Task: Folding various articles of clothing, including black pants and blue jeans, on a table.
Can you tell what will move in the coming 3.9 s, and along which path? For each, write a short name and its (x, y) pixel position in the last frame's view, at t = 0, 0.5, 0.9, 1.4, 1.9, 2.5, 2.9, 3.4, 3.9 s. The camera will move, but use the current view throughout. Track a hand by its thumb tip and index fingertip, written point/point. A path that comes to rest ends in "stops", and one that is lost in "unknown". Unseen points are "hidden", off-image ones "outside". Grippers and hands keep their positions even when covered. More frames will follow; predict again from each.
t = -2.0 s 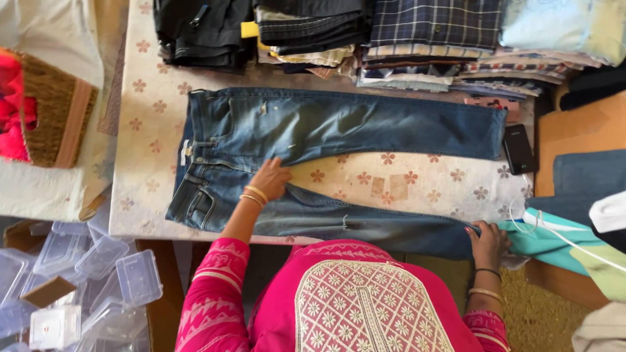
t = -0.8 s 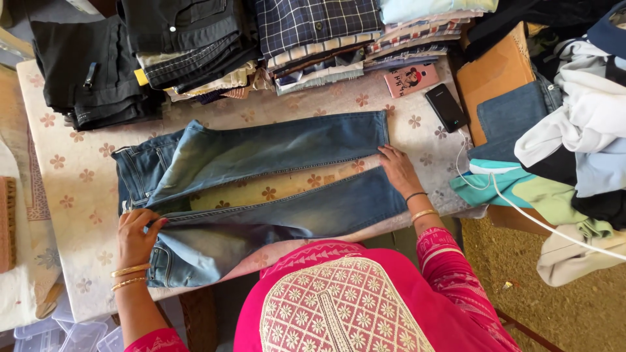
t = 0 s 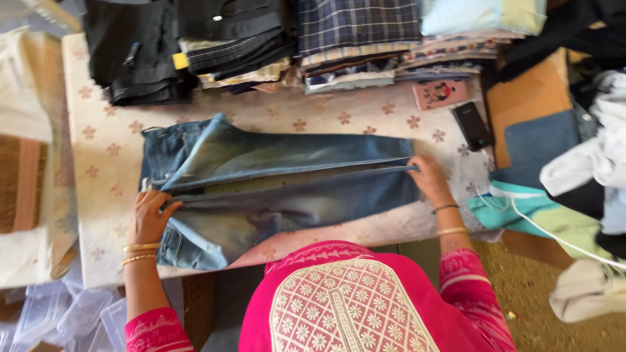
faded blue jeans: (269, 186) (276, 193) (278, 201) (277, 226) (272, 180) (279, 179) (284, 181) (284, 196) (281, 198)
left hand: (181, 205)/(170, 199) (172, 204)/(156, 202) (199, 219)/(190, 205) (137, 239)/(118, 238) (190, 149)/(174, 135) (156, 230)/(132, 243) (142, 227)/(128, 232) (174, 234)/(143, 228) (218, 219)/(190, 208)
right hand: (408, 170)/(412, 165) (447, 147)/(460, 135) (463, 140)/(475, 131) (471, 158)/(481, 150) (432, 141)/(450, 130) (449, 153)/(444, 141) (471, 144)/(462, 130) (420, 164)/(415, 156) (354, 175)/(363, 152)

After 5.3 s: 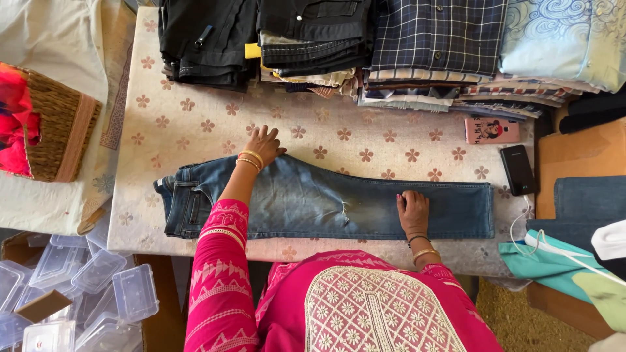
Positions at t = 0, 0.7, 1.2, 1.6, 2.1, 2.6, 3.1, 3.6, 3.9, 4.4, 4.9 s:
faded blue jeans: (318, 202) (318, 202) (319, 202) (319, 203) (320, 199) (320, 199) (322, 200) (321, 201) (316, 201) (310, 196) (298, 194)
left hand: (286, 151)/(274, 147) (275, 167)/(278, 156) (265, 164)/(277, 154) (270, 169)/(279, 150) (305, 197)/(293, 174) (225, 180)/(201, 163) (190, 195)/(159, 201) (198, 203)/(167, 194) (196, 205)/(171, 198) (178, 197)/(158, 184) (313, 212)/(305, 187)
right hand: (398, 194)/(403, 197) (397, 194)/(403, 198) (397, 195)/(403, 198) (398, 195)/(404, 198) (396, 192)/(402, 195) (396, 193)/(402, 194) (397, 193)/(403, 195) (398, 192)/(404, 195) (397, 192)/(404, 194) (469, 210)/(495, 201) (462, 203)/(476, 196)

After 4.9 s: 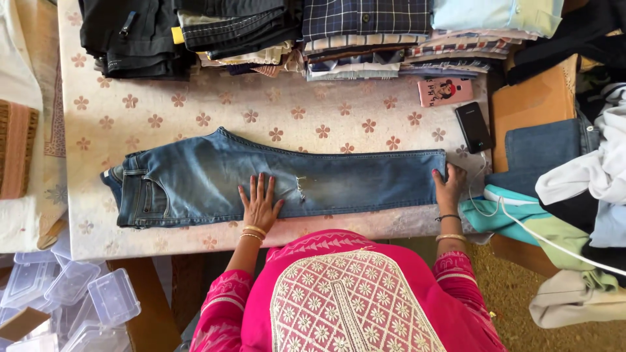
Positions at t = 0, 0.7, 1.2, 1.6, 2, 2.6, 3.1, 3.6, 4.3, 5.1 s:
faded blue jeans: (274, 183) (268, 182) (276, 184) (280, 184) (320, 164) (250, 176) (254, 179) (245, 179) stops
left hand: (283, 200)/(271, 176) (280, 200)/(269, 175) (281, 201)/(269, 176) (285, 199)/(275, 175) (324, 199)/(321, 175) (257, 172)/(282, 172) (258, 182)/(247, 179) (202, 193)/(191, 189) (240, 186)/(217, 168) (272, 190)/(253, 169)
right hand: (432, 172)/(446, 163) (431, 164)/(445, 148) (432, 174)/(437, 171) (448, 167)/(452, 174) (501, 143)/(508, 149) (304, 190)/(295, 164) (338, 207)/(333, 179) (325, 214)/(323, 183) (320, 184)/(316, 164) (316, 204)/(311, 190)

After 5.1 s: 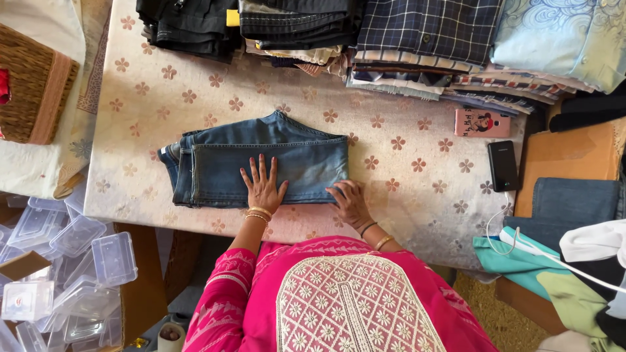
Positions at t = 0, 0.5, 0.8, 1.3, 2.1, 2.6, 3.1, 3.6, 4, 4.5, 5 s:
faded blue jeans: (259, 166) (259, 166) (259, 166) (260, 166) (337, 175) (333, 173) stops
left hand: (287, 181)/(272, 158) (287, 181)/(273, 158) (287, 181)/(273, 157) (288, 181)/(273, 158) (329, 203)/(331, 185) (315, 183)/(308, 156) stops
right hand: (328, 203)/(327, 189) (341, 204)/(336, 189) (343, 205)/(337, 189) (335, 171)/(340, 167) (432, 186)/(437, 177) (395, 179)/(415, 158) (381, 147)/(385, 130) (357, 146)/(353, 128) (355, 140)/(361, 143) (354, 131)/(358, 123) (355, 133)/(354, 130)

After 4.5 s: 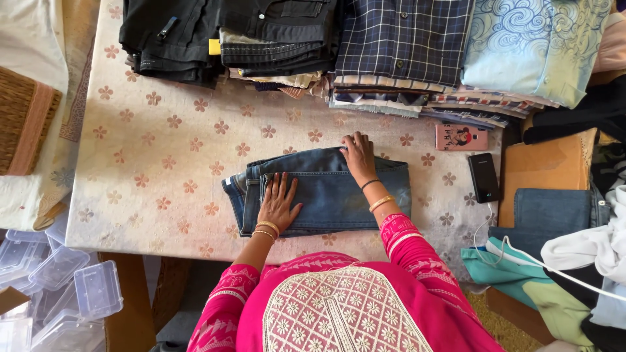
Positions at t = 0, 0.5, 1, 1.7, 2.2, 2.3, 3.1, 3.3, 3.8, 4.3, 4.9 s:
left hand: (301, 204)/(294, 178) (301, 204)/(294, 178) (300, 203)/(293, 178) (301, 204)/(294, 178) (301, 203)/(293, 178) (301, 203)/(293, 178) (301, 203)/(294, 177) (301, 203)/(294, 178) (302, 203)/(293, 177) (302, 203)/(294, 177) (335, 186)/(335, 161)
right hand: (340, 150)/(343, 142) (341, 152)/(340, 149) (329, 163)/(332, 140) (331, 182)/(334, 157) (366, 165)/(373, 152) (372, 167)/(377, 154) (353, 153)/(355, 150) (347, 156)/(352, 152) (346, 149)/(353, 148) (394, 160)/(405, 157) (396, 200)/(402, 194)

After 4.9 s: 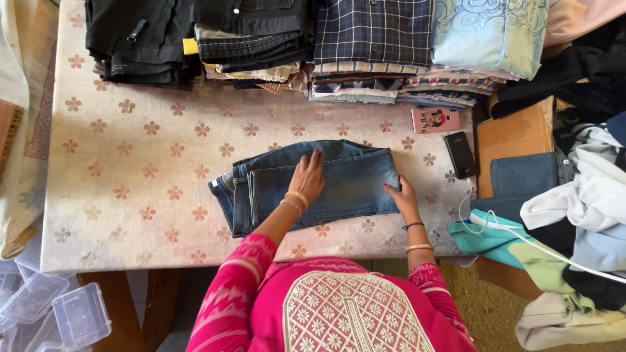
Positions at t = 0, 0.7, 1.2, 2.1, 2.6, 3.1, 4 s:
faded blue jeans: (308, 186) (275, 188) (276, 192) (279, 196) stops
left hand: (324, 177)/(321, 152) (315, 184)/(313, 163) (286, 216)/(297, 211) (264, 200)/(255, 200) (260, 198)/(250, 188) (275, 184)/(264, 161) (256, 166)/(253, 165)
right hand: (384, 185)/(389, 179) (308, 197)/(311, 168) (261, 218)/(256, 196) (323, 228)/(318, 209) (321, 229)/(307, 214) (315, 243)/(306, 219) (288, 235)/(272, 221)

